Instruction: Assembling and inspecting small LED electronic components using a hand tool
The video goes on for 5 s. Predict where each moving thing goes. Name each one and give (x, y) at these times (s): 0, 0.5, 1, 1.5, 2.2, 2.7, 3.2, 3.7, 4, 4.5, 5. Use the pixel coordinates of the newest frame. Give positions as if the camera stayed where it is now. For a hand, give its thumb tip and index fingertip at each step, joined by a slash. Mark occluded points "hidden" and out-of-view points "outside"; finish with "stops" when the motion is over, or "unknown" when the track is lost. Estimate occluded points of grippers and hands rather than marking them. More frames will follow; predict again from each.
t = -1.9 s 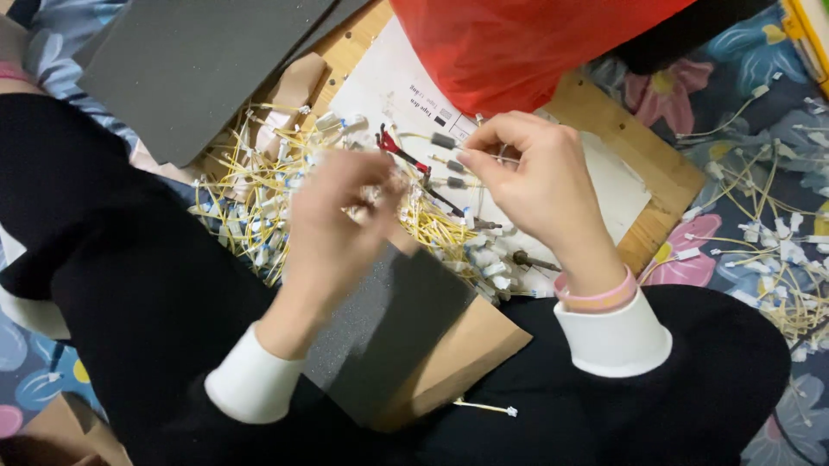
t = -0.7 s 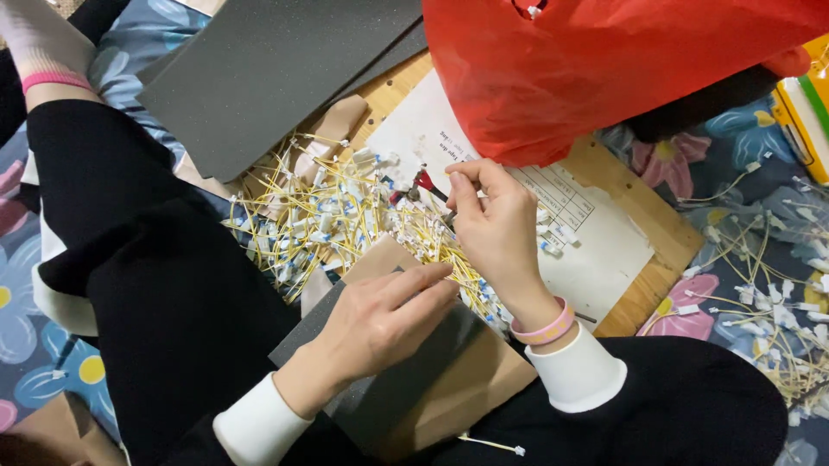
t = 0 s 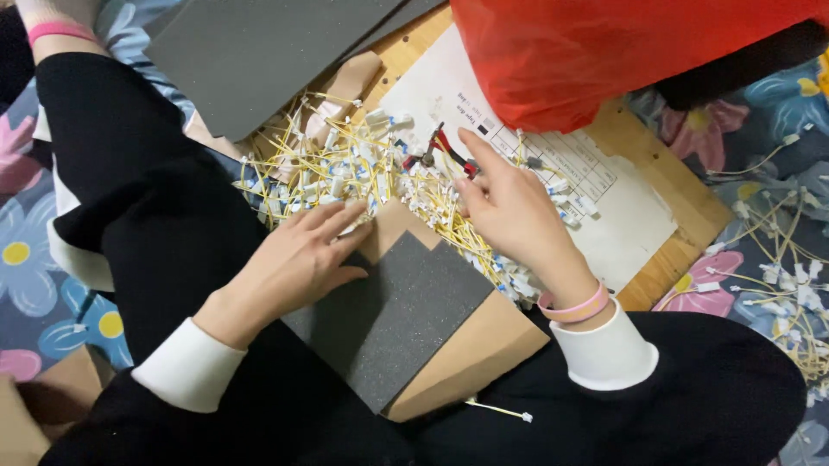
yellow wire with white connectors: (460, 179) (459, 167) (460, 167) (457, 167) (463, 173) (462, 170) (467, 170) (465, 175) (460, 181) (457, 189) (464, 211)
small grey foam strip: hidden hidden hidden (352, 246) (401, 193) (448, 166) (451, 164) (449, 169) (444, 177) (440, 181) (445, 206)
left hand: (362, 272)/(371, 224) (359, 283)/(348, 252) (354, 277)/(339, 268) (339, 273)/(352, 246) (407, 207)/(403, 201) (443, 166)/(439, 172) (451, 172)/(430, 183) (409, 118)/(450, 160) (444, 192)/(442, 153) (406, 145)/(434, 143) (442, 226)/(468, 182)
right hand: (469, 183)/(464, 133) (461, 171)/(450, 144) (463, 171)/(455, 151) (459, 174)/(451, 156) (462, 180)/(453, 162) (462, 180)/(452, 163) (471, 181)/(468, 169) (465, 182)/(460, 180) (465, 184)/(457, 181) (457, 191)/(446, 192) (473, 210)/(466, 213)

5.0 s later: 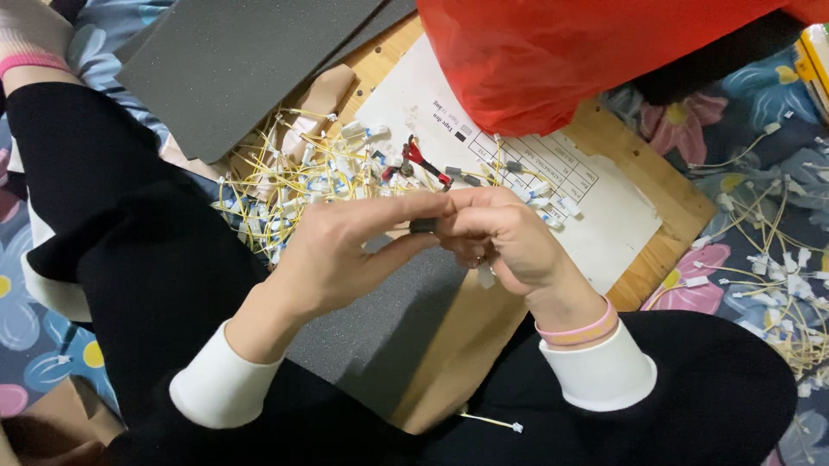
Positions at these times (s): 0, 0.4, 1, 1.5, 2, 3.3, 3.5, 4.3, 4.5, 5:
yellow wire with white connectors: (443, 229) (464, 205) hidden hidden hidden hidden hidden hidden hidden hidden
small grey foam strip: (424, 225) (445, 204) hidden hidden hidden hidden hidden hidden hidden hidden
yellow wire with white connectors: hidden hidden (301, 92) (430, 176) (437, 192) stops
small grey foam strip: hidden hidden hidden hidden hidden (425, 180) (426, 179) (432, 165) (426, 181) (422, 179)
left hand: (421, 246)/(443, 202) (398, 198)/(422, 181) (292, 89)/(298, 43) (417, 144)/(422, 138) (321, 313)/(321, 274) (418, 185)/(409, 192) (417, 183)/(409, 192) (383, 134)/(429, 179) (399, 146)/(423, 166) (371, 130)/(412, 153)
right hand: (453, 227)/(446, 230) (459, 210)/(454, 209) (485, 171)/(470, 136) (444, 193)/(426, 172) (440, 211)/(433, 173) (443, 193)/(435, 177) (444, 194)/(434, 177) (442, 182)/(437, 179) (444, 184)/(438, 183) (441, 183)/(427, 188)

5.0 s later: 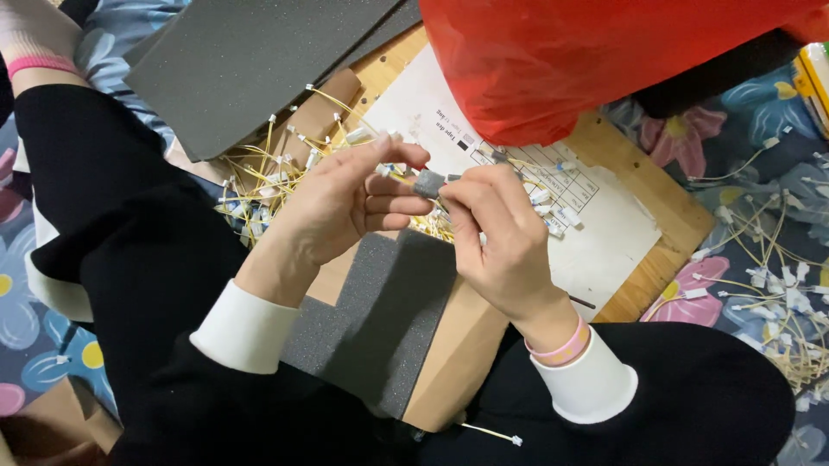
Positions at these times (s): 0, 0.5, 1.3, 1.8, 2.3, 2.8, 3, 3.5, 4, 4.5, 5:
yellow wire with white connectors: (446, 192) (448, 212) (512, 178) hidden hidden hidden hidden hidden hidden hidden hidden
small grey foam strip: (429, 184) (431, 207) (490, 177) hidden hidden hidden hidden hidden hidden hidden hidden
yellow wire with white connectors: hidden hidden hidden (326, 136) (413, 180) (425, 179) (426, 178) (434, 175) (440, 183) stops
small grey foam strip: hidden hidden hidden hidden hidden hidden hidden (370, 243) (377, 218) (425, 185) (423, 188)
left hand: (379, 134)/(419, 157) (413, 208)/(426, 169) (364, 129)/(378, 110) (298, 153)/(307, 146) (373, 172)/(374, 165) (374, 266)/(375, 231) (370, 268)/(368, 237) (376, 258)/(369, 235) (389, 245)/(364, 228) (422, 192)/(410, 197) (416, 193)/(408, 201)
right hand: (449, 189)/(435, 193) (444, 214)/(442, 218) (505, 192)/(502, 180) (469, 181)/(465, 141) (424, 186)/(418, 183) (425, 180)/(426, 180) (433, 181)/(427, 185) (433, 183)/(438, 180) (439, 193)/(432, 187) (444, 197)/(431, 183) (445, 197)/(432, 185)

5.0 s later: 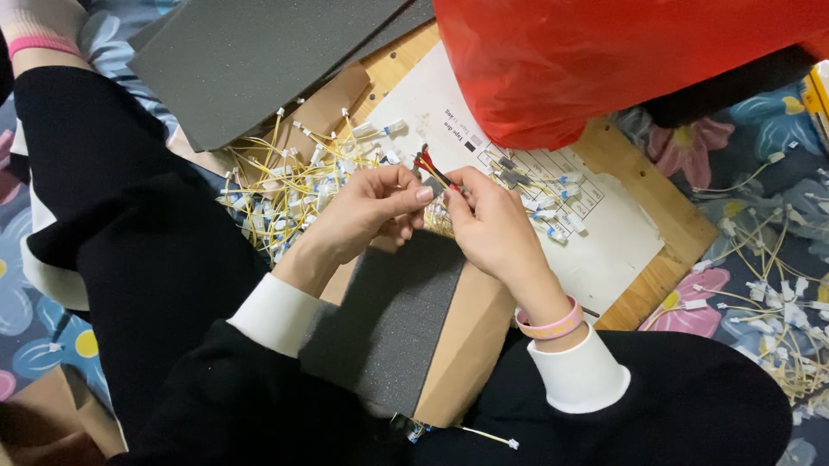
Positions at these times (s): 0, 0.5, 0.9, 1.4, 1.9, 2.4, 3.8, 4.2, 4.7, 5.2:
yellow wire with white connectors: (449, 185) (449, 185) (446, 184) (455, 192) (452, 199) (447, 205) (465, 233) (485, 203) (525, 167) hidden
small grey foam strip: (431, 188) (436, 181) (430, 185) (439, 183) (435, 198) (433, 195) (444, 227) (465, 194) (508, 161) hidden
yellow wire with white connectors: hidden hidden hidden hidden hidden hidden hidden hidden (349, 135) (438, 184)
left hand: (425, 192)/(416, 200) (427, 185)/(417, 194) (434, 173)/(417, 196) (404, 159)/(441, 203) (438, 214)/(437, 166) (381, 146)/(427, 158) (443, 242)/(460, 192) (413, 192)/(405, 142) (349, 111)/(345, 94) (416, 154)/(416, 148)
right hand: (454, 197)/(440, 185) (451, 196)/(439, 185) (450, 198)/(436, 181) (461, 187)/(451, 192) (456, 197)/(448, 203) (443, 203)/(439, 209) (470, 224)/(468, 234) (478, 210)/(475, 210) (517, 180)/(510, 151) (441, 199)/(433, 164)

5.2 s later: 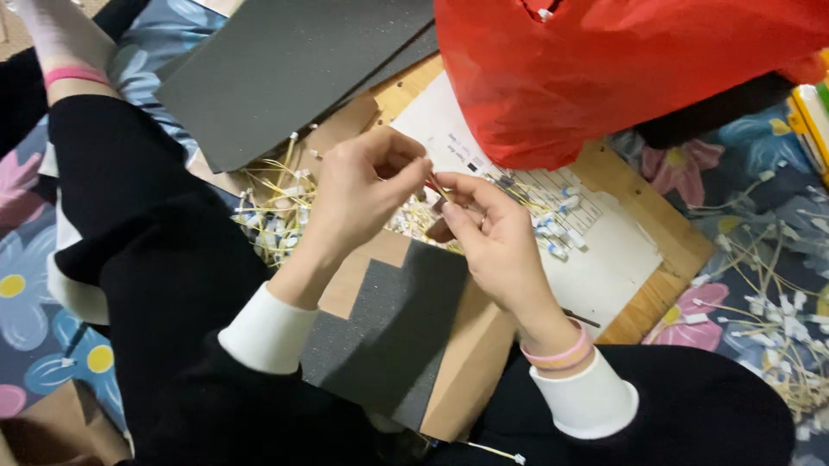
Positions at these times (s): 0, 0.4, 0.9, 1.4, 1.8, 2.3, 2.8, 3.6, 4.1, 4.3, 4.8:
yellow wire with white connectors: (443, 194) (459, 199) (458, 198) (455, 201) (458, 200) (457, 199) (459, 198) (454, 201) (450, 207) (451, 209) (461, 217)
small grey foam strip: hidden hidden (379, 276) (419, 218) (444, 195) (443, 192) (446, 195) (442, 179) (435, 203) (435, 200) (446, 214)
left hand: (422, 166)/(422, 161) (400, 190)/(398, 195) (381, 287)/(364, 275) (422, 224)/(406, 227) (438, 196)/(426, 204) (436, 194)/(426, 204) (447, 196)/(422, 210) (370, 141)/(432, 185) (434, 210)/(431, 172) (392, 157)/(428, 168) (435, 215)/(446, 175)
right hand: (445, 209)/(438, 176) (461, 208)/(454, 173) (458, 209)/(453, 178) (455, 213)/(448, 196) (455, 212)/(449, 195) (458, 210)/(448, 193) (459, 208)/(456, 198) (456, 203)/(449, 205) (456, 206)/(450, 209) (453, 210)/(445, 212) (457, 215)/(457, 229)

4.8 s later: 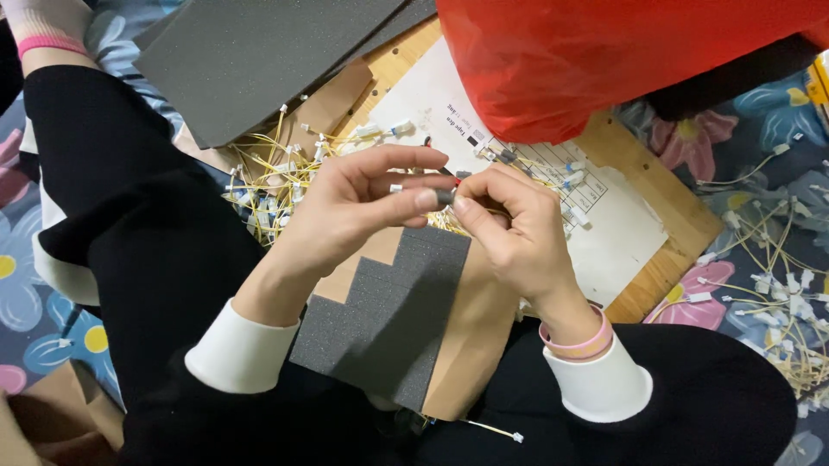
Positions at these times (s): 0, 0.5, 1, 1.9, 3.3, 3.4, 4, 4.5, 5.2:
yellow wire with white connectors: (457, 199) (490, 178) (518, 172) hidden hidden hidden hidden hidden hidden
small grey foam strip: (442, 197) (469, 172) hidden hidden hidden hidden hidden hidden hidden
yellow wire with white connectors: hidden hidden (399, 159) (419, 225) (430, 165) (432, 171) (445, 176) stops
small grey foam strip: hidden hidden hidden hidden (329, 313) (331, 320) (402, 200) (435, 179) (437, 174)
left hand: (430, 198)/(441, 155) (406, 207)/(405, 166) (401, 165)/(408, 148) (430, 248)/(409, 275) (336, 323)/(318, 317) (330, 328)/(318, 318) (401, 216)/(389, 220) (429, 185)/(419, 190) (435, 175)/(422, 185)
right hand: (454, 197)/(453, 212) (492, 182)/(489, 178) (499, 174)/(489, 156) (430, 202)/(415, 201) (452, 193)/(425, 161) (454, 196)/(435, 164) (454, 189)/(439, 168) (456, 189)/(444, 173) (455, 189)/(443, 176)

